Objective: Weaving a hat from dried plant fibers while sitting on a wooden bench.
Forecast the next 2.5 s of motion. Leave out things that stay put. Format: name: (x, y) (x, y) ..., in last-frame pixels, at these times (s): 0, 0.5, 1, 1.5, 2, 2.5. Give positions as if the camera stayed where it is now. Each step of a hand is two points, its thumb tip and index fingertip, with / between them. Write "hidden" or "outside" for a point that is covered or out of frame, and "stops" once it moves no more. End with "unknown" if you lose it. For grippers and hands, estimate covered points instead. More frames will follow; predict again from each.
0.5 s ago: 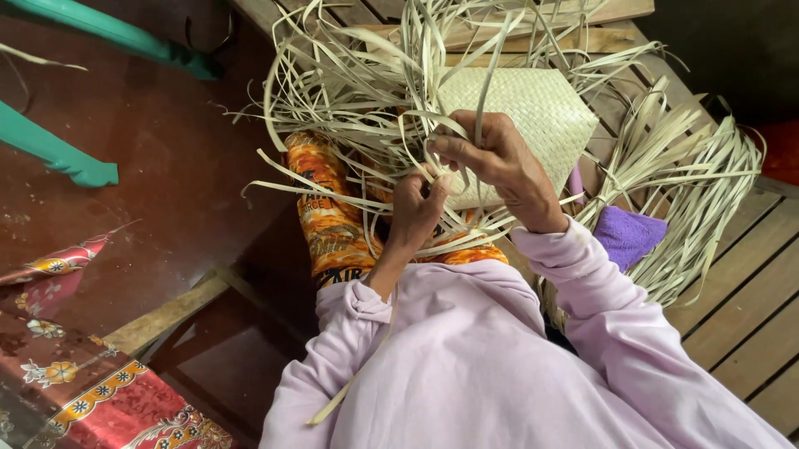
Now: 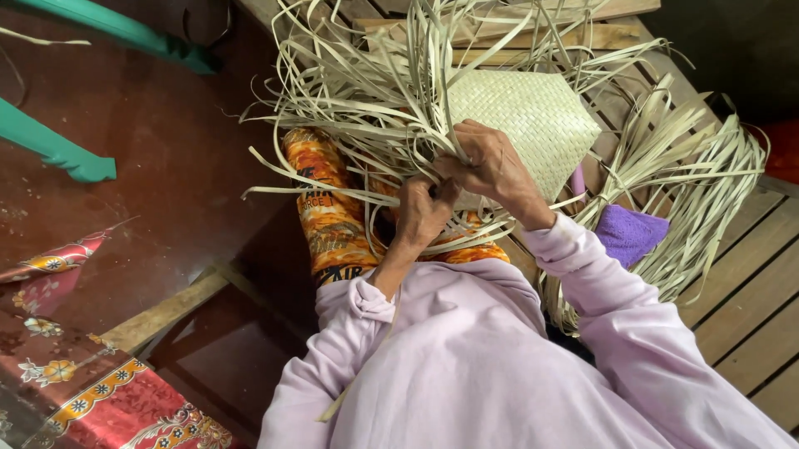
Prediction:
left hand: (455, 172)/(451, 194) (452, 172)/(457, 197) (453, 175)/(447, 195) (456, 178)/(450, 193) (452, 166)/(446, 182) (454, 169)/(451, 171)
right hand: (437, 161)/(453, 169) (453, 151)/(453, 160) (487, 212)/(492, 224) (700, 56)/(703, 66) (675, 86)/(703, 70) (460, 177)/(463, 169)

